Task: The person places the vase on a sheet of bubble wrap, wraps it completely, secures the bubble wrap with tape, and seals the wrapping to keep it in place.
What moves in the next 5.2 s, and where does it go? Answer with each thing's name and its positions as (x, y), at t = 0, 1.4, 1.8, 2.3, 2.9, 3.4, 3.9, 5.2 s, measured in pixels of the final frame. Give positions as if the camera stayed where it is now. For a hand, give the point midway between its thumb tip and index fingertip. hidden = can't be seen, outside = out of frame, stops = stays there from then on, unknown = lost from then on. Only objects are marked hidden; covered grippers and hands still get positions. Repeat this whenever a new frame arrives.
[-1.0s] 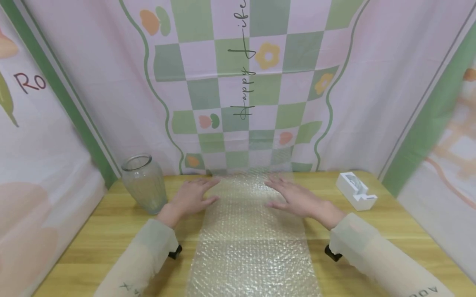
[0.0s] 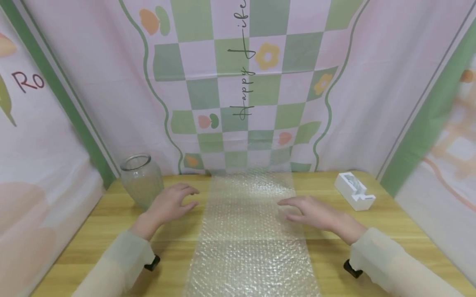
left hand: (208, 198) (165, 193) (150, 191) (136, 186) (130, 175) (142, 174) (145, 175) (149, 174)
right hand: (292, 210) (293, 228) stops

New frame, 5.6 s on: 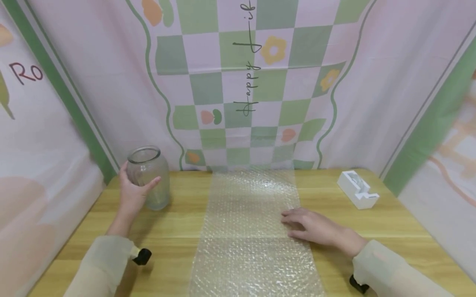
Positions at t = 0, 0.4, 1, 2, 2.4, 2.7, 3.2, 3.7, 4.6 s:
clear ribbed glass vase: (150, 178) (156, 179) (163, 179) (187, 183) (203, 195) (212, 205) (222, 216) (227, 228) (240, 240)
left hand: (153, 169) (159, 169) (171, 170) (198, 181) (215, 196) (224, 204) (239, 217) (251, 229) (264, 240)
right hand: (295, 227) (296, 227) (296, 228) (299, 226) (296, 223) (292, 227) (284, 223) (274, 226) (272, 235)

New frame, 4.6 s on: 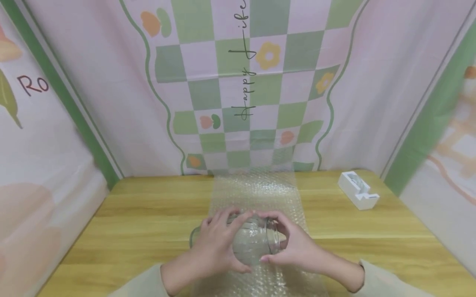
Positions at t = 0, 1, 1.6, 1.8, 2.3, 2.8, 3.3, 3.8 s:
clear ribbed glass vase: (239, 240) (254, 243) (258, 251) (259, 254) (260, 257) (262, 260) stops
left hand: (263, 241) (243, 241) (251, 251) (253, 253) (253, 257) (254, 258) stops
right hand: (271, 235) (293, 238) (301, 243) (301, 247) (302, 252) (302, 254) (301, 259) (297, 265)

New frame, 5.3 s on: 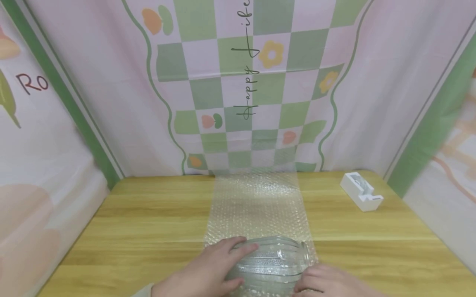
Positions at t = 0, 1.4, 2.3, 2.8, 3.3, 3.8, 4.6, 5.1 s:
clear ribbed glass vase: (265, 265) (265, 263) (267, 261) (266, 259) (266, 255) (266, 255) (267, 250) (266, 248)
bubble wrap sheet: (258, 233) (258, 233) (259, 232) (258, 230) (258, 229) (257, 228) (257, 225) (256, 223)
left hand: (262, 262) (263, 260) (270, 274) (275, 277) (273, 260) (271, 256) (272, 250) (271, 247)
right hand: outside (314, 293) (315, 283) (314, 277) unknown

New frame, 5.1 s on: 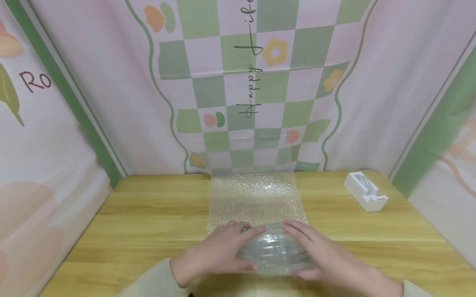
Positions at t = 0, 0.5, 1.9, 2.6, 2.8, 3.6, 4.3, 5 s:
left hand: (273, 248) (273, 244) (268, 238) (268, 235) (268, 234) (268, 235) (267, 233) (267, 231)
right hand: (296, 250) (297, 247) (295, 242) (294, 241) (295, 241) (296, 239) (294, 260) (295, 259)

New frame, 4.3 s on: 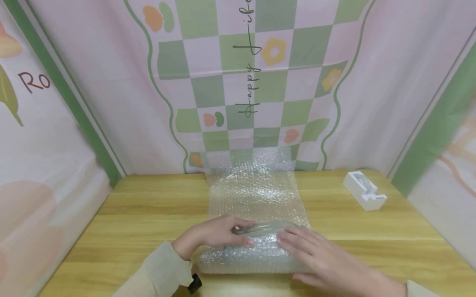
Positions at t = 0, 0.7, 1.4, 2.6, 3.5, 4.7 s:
clear ribbed glass vase: (266, 247) (266, 245) (266, 243) stops
left hand: (266, 232) (266, 230) (267, 225) (258, 236) (260, 238) (259, 240)
right hand: (293, 259) (294, 258) (294, 253) (295, 247) (292, 242) (294, 242)

